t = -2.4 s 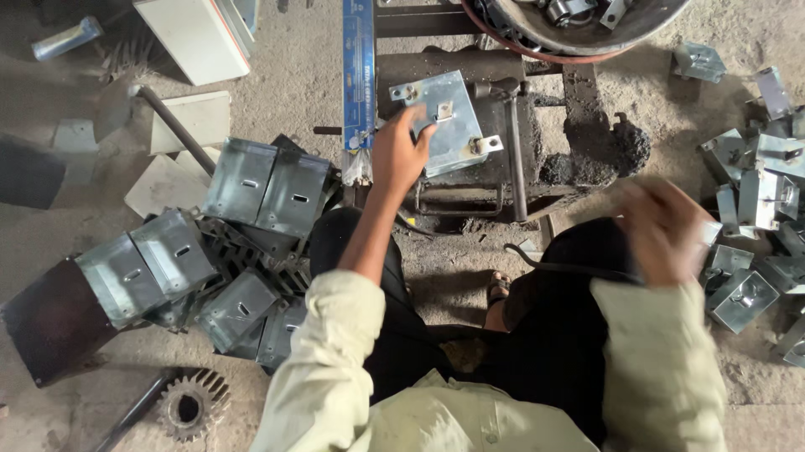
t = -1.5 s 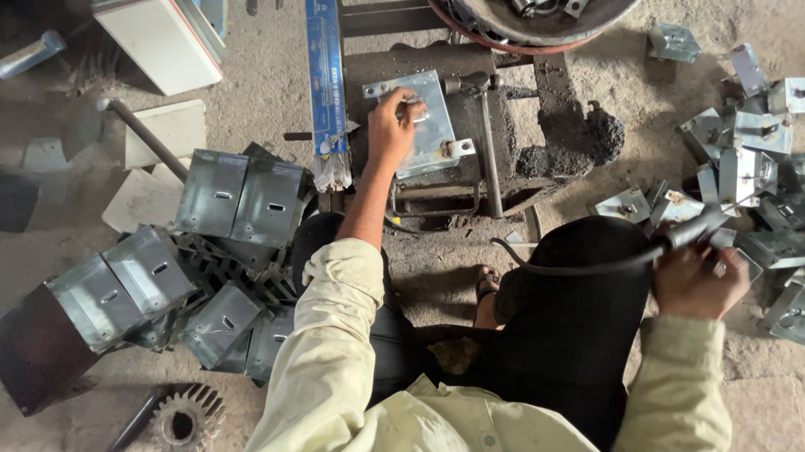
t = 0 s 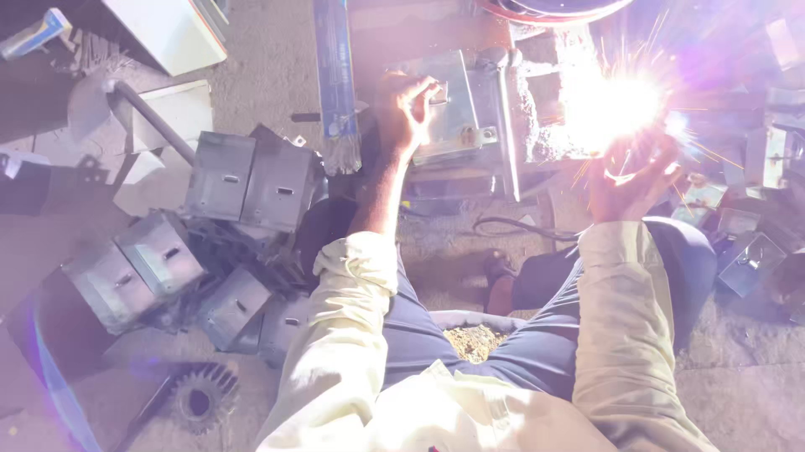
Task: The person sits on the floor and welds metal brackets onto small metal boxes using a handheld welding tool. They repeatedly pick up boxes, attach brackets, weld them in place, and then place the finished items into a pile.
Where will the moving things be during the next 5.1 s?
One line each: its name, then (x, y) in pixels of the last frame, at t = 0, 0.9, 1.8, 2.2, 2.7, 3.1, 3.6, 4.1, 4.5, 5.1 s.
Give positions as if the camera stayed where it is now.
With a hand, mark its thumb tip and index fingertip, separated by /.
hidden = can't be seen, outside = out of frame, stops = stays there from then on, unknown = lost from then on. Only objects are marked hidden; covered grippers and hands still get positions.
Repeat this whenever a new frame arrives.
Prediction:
black welding electrode holder: (633, 148) (491, 152) (474, 151) (471, 152) (471, 151) (483, 147) (471, 151) (471, 151) (481, 147) (471, 148)
right hand: (613, 146)/(654, 126) (464, 176)/(513, 143) (447, 180)/(495, 141) (447, 182)/(492, 143) (447, 181)/(491, 142) (456, 182)/(502, 144) (447, 181)/(491, 142) (443, 182)/(489, 139) (452, 177)/(503, 139) (445, 179)/(492, 139)

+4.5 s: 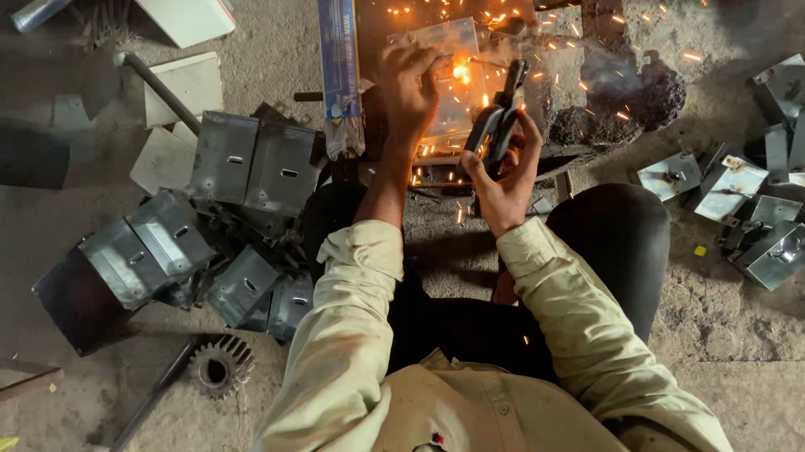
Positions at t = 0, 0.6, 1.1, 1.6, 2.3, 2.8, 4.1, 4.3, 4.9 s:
galvanized metal box with ring bracket: (443, 83) (446, 81) (445, 83) (448, 85) (445, 83) (447, 78) (446, 122) (460, 124) (473, 138)
black welding electrode holder: (497, 123) (487, 124) (483, 129) (497, 126) (682, 165) (676, 274) (711, 314) stops
left hand: (432, 59)/(434, 53) (434, 64)/(436, 56) (434, 114)/(427, 122) (439, 81)/(437, 79) (437, 65)/(435, 59) (445, 60)/(427, 44) (396, 163)/(439, 139) (399, 172)/(469, 150) (422, 186)/(494, 173)
right hand: (465, 155)/(521, 113) (457, 157)/(509, 113) (454, 163)/(502, 116) (461, 157)/(513, 115) (731, 187)/(684, 166) (700, 283)/(675, 286) (456, 178)/(499, 147) (462, 166)/(501, 134) (492, 167)/(520, 144)

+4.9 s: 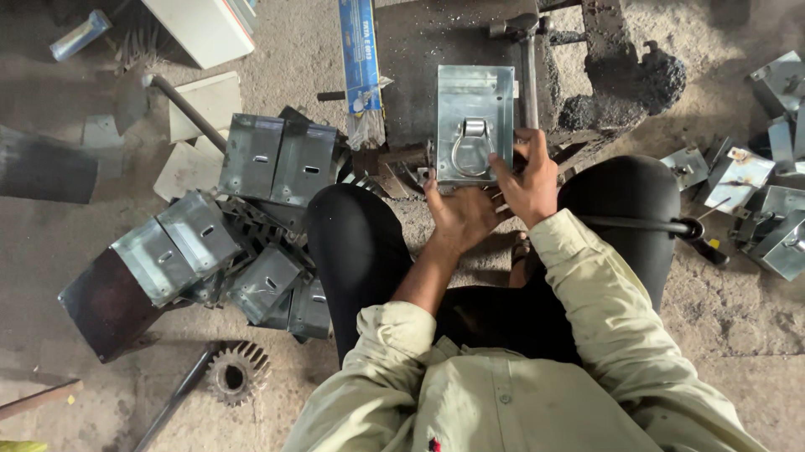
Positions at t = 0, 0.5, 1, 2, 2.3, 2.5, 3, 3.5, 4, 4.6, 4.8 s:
galvanized metal box with ring bracket: (475, 126) (477, 123) (478, 85) (456, 61) stops
black welding electrode holder: (704, 245) (704, 245) (704, 245) (628, 84) (504, 85) (503, 77) (503, 80) (517, 71) (514, 72) (536, 56) (547, 49)
left hand: (430, 178)/(497, 165) (431, 145)/(514, 154) (508, 147)/(466, 145) (414, 113)/(400, 106) (391, 95)/(389, 105) (386, 96)/(385, 102) (408, 106)/(402, 130) (372, 98)/(381, 119) (364, 96)/(377, 119) (365, 94)/(379, 116) (357, 95)/(373, 116)
right hand: (495, 153)/(519, 131) (543, 132)/(547, 135) (647, 147)/(633, 143) (638, 80)/(620, 85) (476, 135)/(519, 91) (466, 131)/(513, 80) (460, 137)/(501, 87) (470, 130)/(507, 78) (472, 131)/(503, 79) (482, 126)/(521, 82) (500, 110)/(557, 64)

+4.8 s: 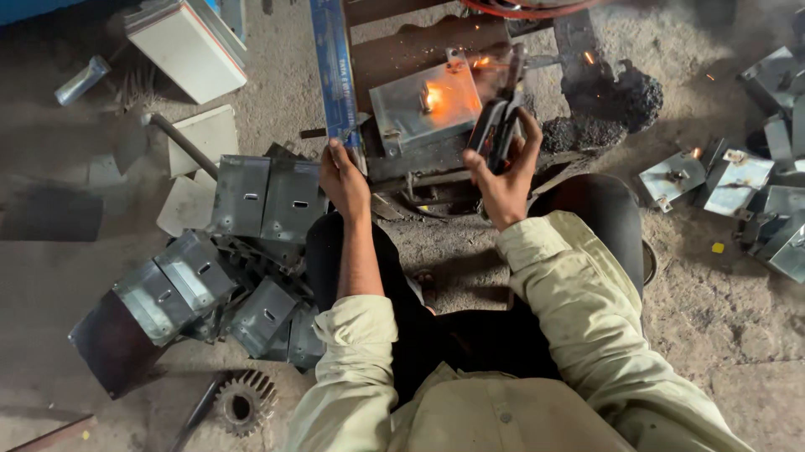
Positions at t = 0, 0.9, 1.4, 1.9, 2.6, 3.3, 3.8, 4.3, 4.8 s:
galvanized metal box with ring bracket: (428, 109) (428, 109) (428, 109) (428, 109) (428, 109) (428, 109) (428, 109) (428, 109) (445, 116)
black welding electrode holder: (499, 119) (418, 152) (423, 155) (424, 152) (433, 152) (425, 151) (425, 154) (466, 138) (728, 266)
left hand: (332, 141)/(349, 158) (310, 152)/(333, 159) (306, 152)/(334, 162) (309, 152)/(336, 161) (311, 151)/(335, 159) (313, 152)/(334, 160) (321, 152)/(345, 163) (324, 140)/(347, 150) (418, 168)/(378, 92)
right hand: (468, 156)/(519, 111) (460, 186)/(435, 154) (459, 185)/(434, 154) (459, 187)/(437, 157) (464, 183)/(444, 153) (466, 185)/(447, 153) (462, 191)/(440, 156) (491, 165)/(493, 152) (738, 282)/(718, 275)

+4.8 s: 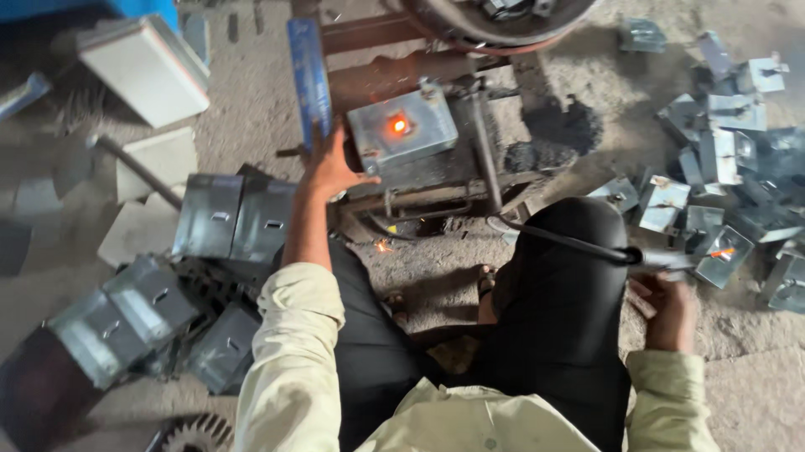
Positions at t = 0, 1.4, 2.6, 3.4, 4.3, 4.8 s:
galvanized metal box with ring bracket: (402, 132) (445, 160) (438, 148) hidden hidden hidden
black welding electrode holder: (657, 261) (623, 266) stops
galvanized metal box with slot: (226, 345) (226, 345) (226, 345) (201, 364) (205, 359) (334, 180)
left hand: (379, 184)/(338, 112) (376, 211)/(413, 214) (398, 213)/(437, 204) (249, 320)/(230, 316) (192, 370)/(167, 385) (310, 166)/(298, 149)
right hand: (668, 277)/(652, 273) (436, 235)/(428, 200) (431, 225)/(428, 211) (462, 228)/(475, 207) (443, 278)/(438, 268) (431, 287)/(426, 273)

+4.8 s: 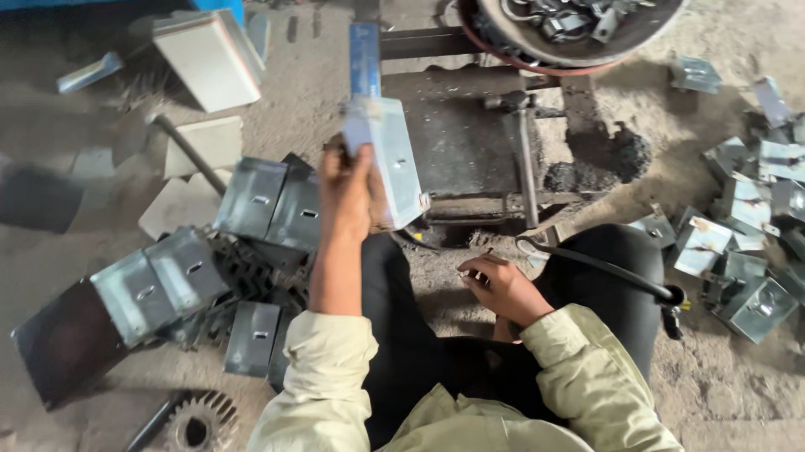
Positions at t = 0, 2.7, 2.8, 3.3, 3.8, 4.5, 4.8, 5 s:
galvanized metal box with slot: (387, 163) (459, 200) (459, 200) (459, 200) (469, 176) (473, 177) (478, 180) (480, 181)
steel ring bracket: hidden (544, 2) (542, 31) (507, 122) (490, 174) (476, 186) (482, 191) (484, 191)
metal-handled hammer: (525, 153) (525, 153) (525, 153) (525, 153) (525, 153) (525, 153) (543, 170) (557, 201)
left hand: (368, 146)/(358, 130) (554, 13)/outside (550, 23)/outside (495, 110)/(497, 120) (492, 185)/(487, 174) (478, 228)/(484, 207) (478, 227)/(480, 232) (491, 228)/(492, 212)
right hand: (466, 282)/(462, 267) (491, 236)/(485, 228) (487, 236)/(482, 227) (503, 237)/(510, 213) (503, 189)/(507, 189) (533, 171)/(550, 159) (535, 207)/(535, 201) (537, 255)/(545, 224)

